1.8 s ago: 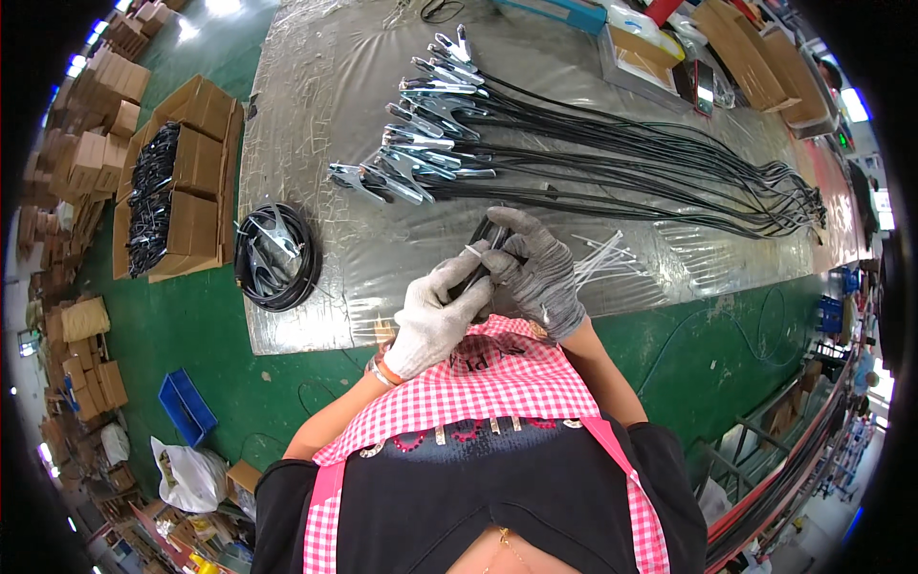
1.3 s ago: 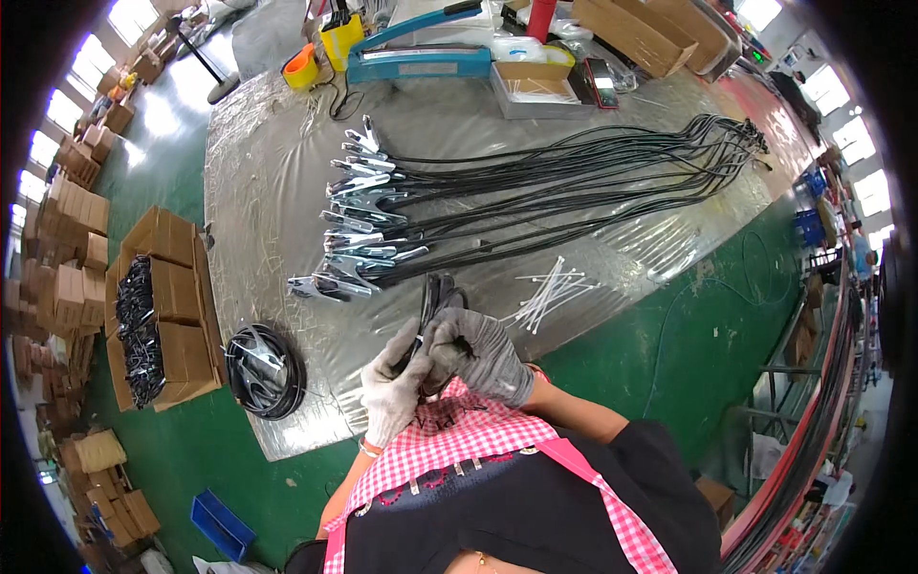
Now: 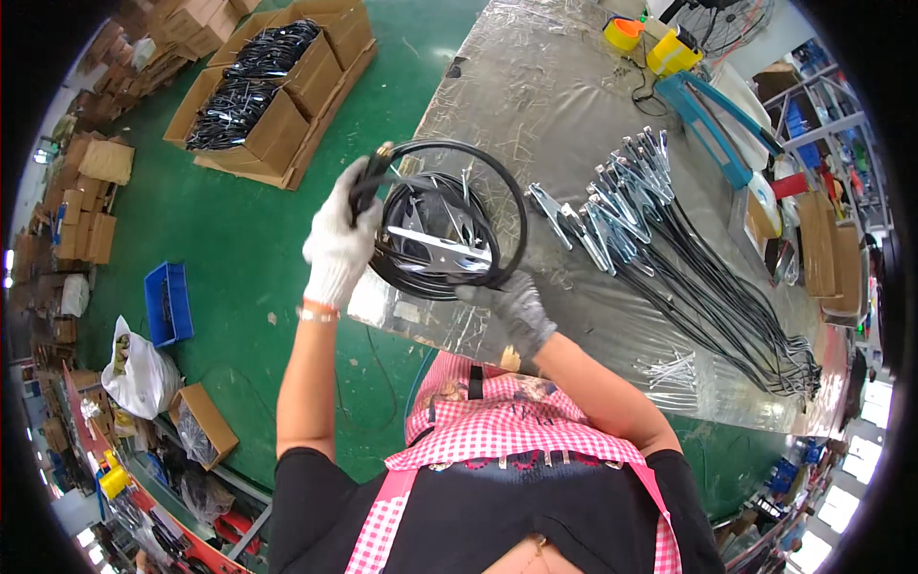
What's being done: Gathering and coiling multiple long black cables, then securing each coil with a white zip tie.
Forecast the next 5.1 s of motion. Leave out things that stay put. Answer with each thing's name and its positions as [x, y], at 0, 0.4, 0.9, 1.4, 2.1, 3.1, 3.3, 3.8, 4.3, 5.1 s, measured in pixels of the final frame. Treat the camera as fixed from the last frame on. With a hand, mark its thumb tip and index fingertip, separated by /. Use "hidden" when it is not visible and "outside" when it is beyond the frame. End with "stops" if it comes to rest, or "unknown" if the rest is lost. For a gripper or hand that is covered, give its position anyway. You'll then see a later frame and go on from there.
black cable with metal clamp: [439, 218] [451, 232] [439, 229] stops
black cable with metal clamp: hidden hidden hidden hidden hidden [649, 334] [668, 314] [687, 318] [664, 317] [645, 338]
white zip tie: hidden [395, 168] [401, 184] [409, 208] stops
left hand: [382, 206]/[370, 169] [410, 199]/[411, 171] [428, 199]/[422, 155] [581, 306]/[592, 279] [682, 278]/[676, 258] [548, 255]/[544, 245] [552, 249]/[548, 235] [606, 289]/[588, 287] [624, 283]/[641, 270] [695, 305]/[685, 290]
right hand: [464, 288]/[467, 269] [452, 268]/[447, 281] [461, 309]/[463, 320] [634, 269]/[648, 257] [655, 281]/[663, 262] [571, 297]/[571, 283] [589, 280]/[591, 272] [647, 283]/[648, 257] [652, 347]/[656, 341] [673, 265]/[674, 253]

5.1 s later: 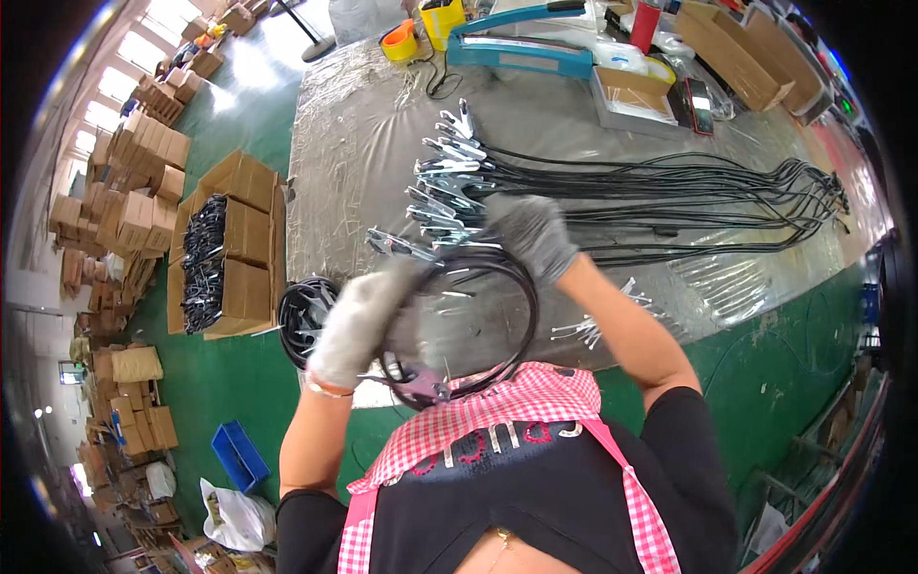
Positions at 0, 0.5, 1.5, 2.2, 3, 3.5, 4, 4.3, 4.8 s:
black cable with metal clamp: [459, 327] [444, 323] [494, 326] [457, 329] [442, 328] [440, 333] [437, 324] [421, 334] [318, 316]
white zip tie: hidden hidden hidden [527, 308] [457, 323] [452, 320] [453, 329] [437, 333] [317, 388]
left hand: [412, 286]/[420, 272] [440, 334]/[451, 307] [472, 333]/[471, 347] [470, 329]/[470, 343] [477, 333]/[478, 310] [481, 340]/[481, 310] [469, 326]/[465, 300] [439, 312]/[448, 294] [336, 353]/[321, 333]
right hand: [494, 227]/[491, 213] [453, 364]/[453, 348] [607, 321]/[612, 314] [553, 318]/[549, 306] [484, 329]/[499, 281] [481, 324]/[485, 279] [487, 345]/[491, 342] [479, 312]/[470, 325] [410, 315]/[419, 305]

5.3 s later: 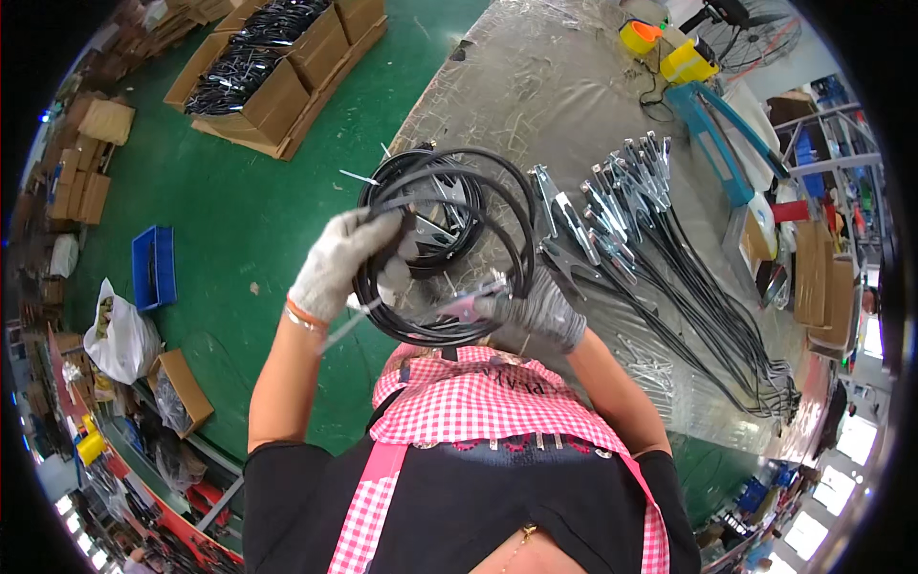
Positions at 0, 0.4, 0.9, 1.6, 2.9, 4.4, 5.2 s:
black cable with metal clamp: [445, 247] [415, 197] [415, 207] [432, 213] stops
black cable with metal clamp: hidden hidden hidden [672, 338] [663, 319] [584, 311] [620, 340]
white zip tie: [349, 326] [360, 246] [378, 266] [393, 279] stops
left hand: [396, 217]/[410, 228] [376, 179]/[365, 205] [378, 214]/[346, 190] [368, 241]/[336, 212] [677, 281]/[658, 272] [631, 294]/[619, 288] [631, 330]/[612, 338]
right hand: [478, 308]/[480, 279] [464, 195]/[474, 197] [479, 212]/[487, 195] [606, 290]/[618, 281] [669, 343]/[672, 343] [619, 333]/[612, 324] [621, 348]/[625, 341]

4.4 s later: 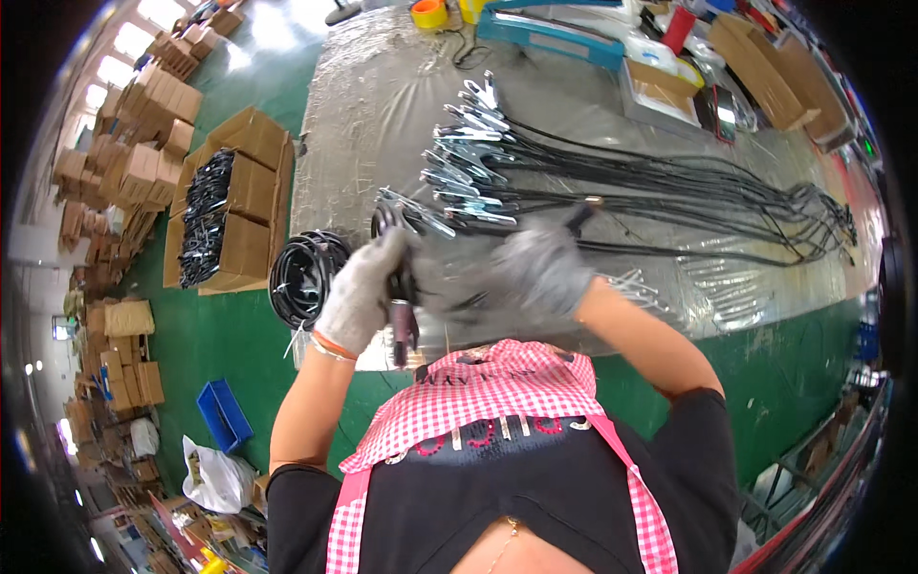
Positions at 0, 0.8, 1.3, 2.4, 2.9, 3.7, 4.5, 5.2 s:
black cable with metal clamp: [409, 284] [478, 287] [478, 275] [483, 277] [486, 284] [468, 288] [423, 242] [278, 283]
white zip tie: hidden hidden hidden [486, 268] [481, 266] hidden [400, 367] [318, 283]
left hand: [409, 247]/[409, 248] [476, 271]/[475, 289] [480, 297]/[474, 298] [484, 284]/[483, 260] [495, 291]/[495, 264] [479, 290]/[481, 267] [369, 308]/[394, 300] [240, 290]/[250, 296]
right hand: [497, 279]/[490, 274] [586, 286]/[589, 276] [496, 284]/[497, 268] [495, 278]/[496, 222] [493, 279]/[490, 228] [457, 260]/[463, 263] [466, 290]/[450, 309] [317, 317]/[318, 302]

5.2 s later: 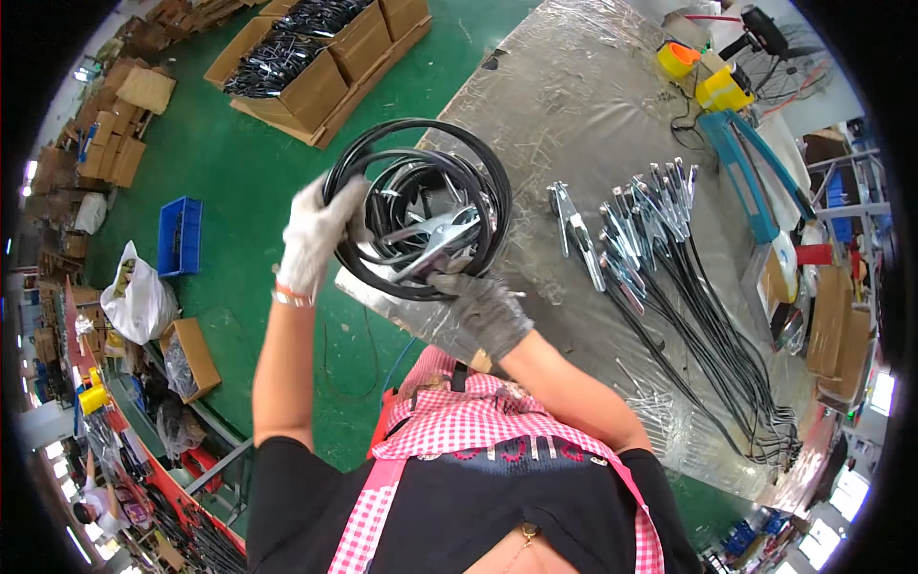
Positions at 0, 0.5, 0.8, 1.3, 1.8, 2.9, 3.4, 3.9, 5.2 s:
black cable with metal clamp: [419, 210] [425, 211] [426, 204] [440, 222] [452, 225] stops
black cable with metal clamp: hidden hidden hidden hidden hidden [706, 360] [699, 373] [669, 348] [575, 280]
white zip tie: [477, 252] [442, 168] [423, 124] [446, 139] [470, 143] stops
left hand: [364, 182]/[366, 195] [453, 174]/[459, 165] [403, 119]/[399, 101] [421, 187]/[417, 160] [521, 233]/[527, 197] [568, 334]/[562, 317] [624, 317]/[608, 316] [623, 285]/[640, 273] [618, 225]/[629, 278]
right hand: [443, 282]/[455, 267] [349, 304]/[348, 299] [474, 175]/[494, 149] [498, 214]/[510, 196] [610, 307]/[620, 296] [665, 282]/[660, 273] [653, 338]/[661, 325] [608, 322]/[614, 317] [683, 370]/[685, 362]

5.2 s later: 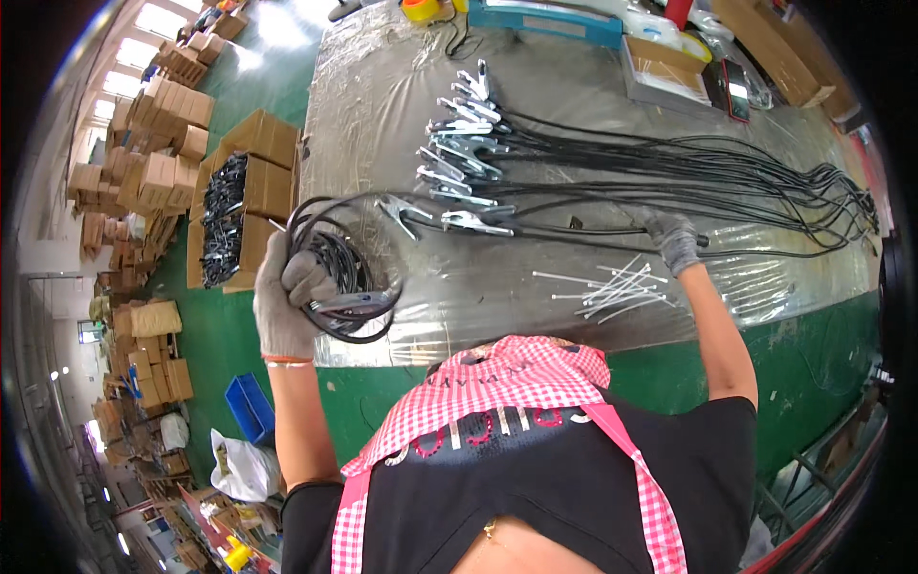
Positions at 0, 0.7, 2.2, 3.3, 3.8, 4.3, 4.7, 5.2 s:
black cable with metal clamp: [351, 261] [479, 283] [462, 280] [462, 270] [455, 277] [460, 297] [454, 297] [336, 264]
white zip tie: hidden hidden [471, 274] [467, 280] [459, 268] [456, 280] [454, 290] [362, 282]
left hand: [281, 228]/[302, 246] [480, 292]/[477, 321] [463, 287]/[470, 271] [454, 277]/[455, 261] [459, 282]/[462, 265] [472, 292]/[473, 275] [448, 283]/[458, 277] [321, 285]/[343, 287]
right hand: [641, 224]/[639, 214] [518, 277]/[516, 260] [480, 279]/[482, 231] [482, 285]/[474, 261] [464, 280]/[466, 245] [467, 278]/[467, 273] [478, 261]/[480, 280] [442, 308]/[449, 324]

